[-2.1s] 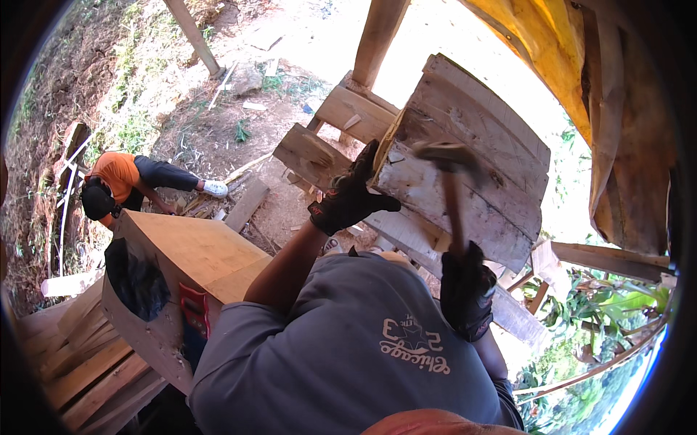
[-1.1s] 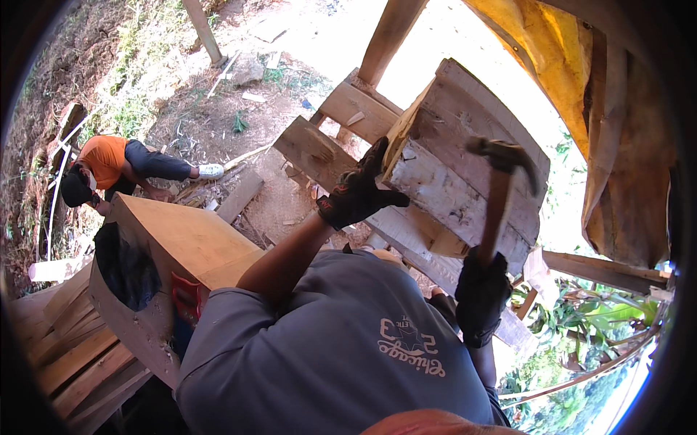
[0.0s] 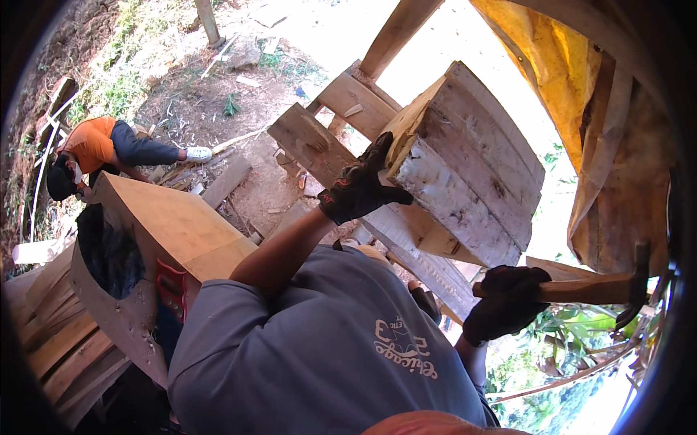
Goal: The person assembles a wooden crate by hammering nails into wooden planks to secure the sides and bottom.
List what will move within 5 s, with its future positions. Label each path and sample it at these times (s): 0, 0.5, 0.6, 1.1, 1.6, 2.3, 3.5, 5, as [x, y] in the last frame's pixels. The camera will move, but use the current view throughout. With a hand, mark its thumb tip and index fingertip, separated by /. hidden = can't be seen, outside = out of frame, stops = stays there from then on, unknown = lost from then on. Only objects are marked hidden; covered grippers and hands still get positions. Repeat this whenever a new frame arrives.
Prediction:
wooden slatted crate: [463, 166] [462, 165] [462, 166] [461, 168] [462, 164] [451, 164] [462, 178] [404, 141]
claw hammer with wooden handle: [577, 290] [556, 293] [445, 213] [451, 210] [439, 215] [491, 203] [555, 252] [440, 292]
right hand: [516, 274]/[507, 269] [488, 270]/[481, 268] [440, 258]/[446, 261] [451, 257]/[452, 264] [425, 272]/[436, 265] [472, 247]/[467, 250] [529, 265]/[519, 263] [437, 280]/[449, 265]

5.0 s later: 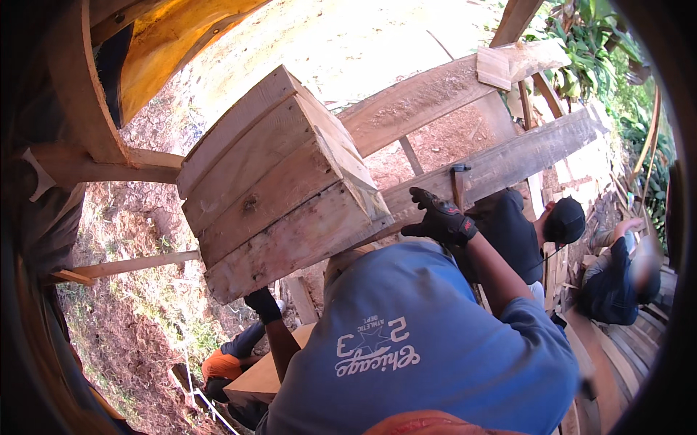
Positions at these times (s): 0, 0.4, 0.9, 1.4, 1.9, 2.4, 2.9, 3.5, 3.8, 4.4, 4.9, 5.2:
wooden slatted crate: [281, 185] [274, 175] [264, 162] [275, 153] [274, 156] [269, 121] [278, 152] [291, 177] [287, 179] [292, 190] [301, 179] [306, 180]
left hand: [247, 269]/[237, 266] [254, 256]/[241, 255] [223, 206]/[209, 203] [213, 198]/[200, 191] [202, 149]/[201, 144] [225, 110]/[225, 109] [227, 156]/[226, 158] [242, 208]/[243, 210] [249, 210]/[237, 211] [243, 240]/[232, 228] unknown
right hand: [405, 233]/[415, 193] [363, 200]/[361, 170] [337, 120]/[338, 111] [368, 128]/[360, 127] [358, 165]/[340, 168] [324, 154]/[338, 126] [354, 147]/[355, 132] [375, 122]/[370, 122] [370, 111]/[363, 114] [382, 152]/[373, 143] [374, 145]/[365, 152] [388, 127]/[378, 142]

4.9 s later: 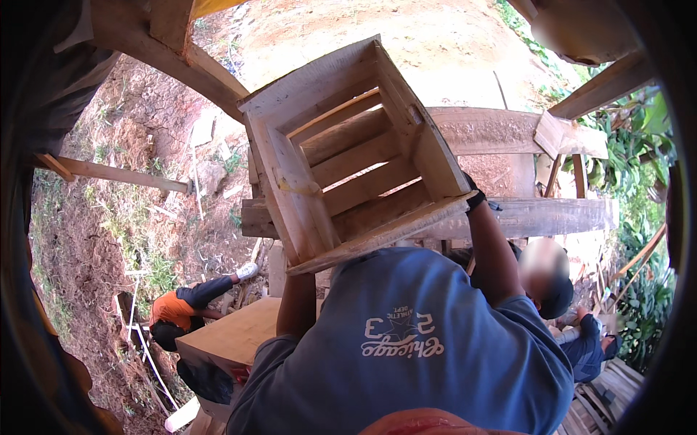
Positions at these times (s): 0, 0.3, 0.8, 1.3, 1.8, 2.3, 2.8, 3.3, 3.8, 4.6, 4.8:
wooden slatted crate: [351, 154] [354, 157] [356, 158] [350, 159] [345, 163] [354, 159] [333, 158] [336, 164] [356, 162] [351, 174] [348, 175]
right hand: [437, 152]/[420, 155] [457, 143]/[436, 151] [446, 133]/[424, 143] [412, 80]/[393, 89] [433, 123]/[423, 120] [443, 169]/[428, 171] [426, 156]/[414, 162] [431, 156]/[419, 163] [461, 143]/[444, 129] [449, 161]/[445, 119] [450, 162]/[446, 119]

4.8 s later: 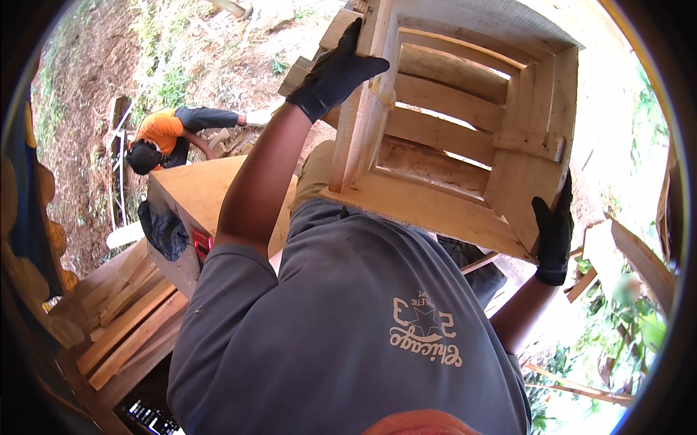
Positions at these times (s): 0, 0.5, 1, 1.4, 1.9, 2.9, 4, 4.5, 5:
wooden slatted crate: [452, 125] [447, 115] [449, 97] [461, 112] [465, 125] [464, 104] [490, 214] [500, 235] [513, 226]
left hand: [389, 65]/[361, 22] [395, 79]/[368, 24] [399, 88]/[371, 31] [393, 82]/[381, 25] [380, 68]/[381, 23] [364, 26]/[371, 12] [423, 212]/[477, 138] [425, 239]/[499, 190] [489, 129]/[525, 69]
right hand: [539, 201]/[569, 167] [558, 222]/[570, 204] [472, 227]/[492, 244] [471, 232]/[502, 260] [466, 232]/[492, 259] [473, 232]/[506, 250] [442, 300]/[451, 304] [444, 300]/[450, 299] [460, 296]/[467, 288]

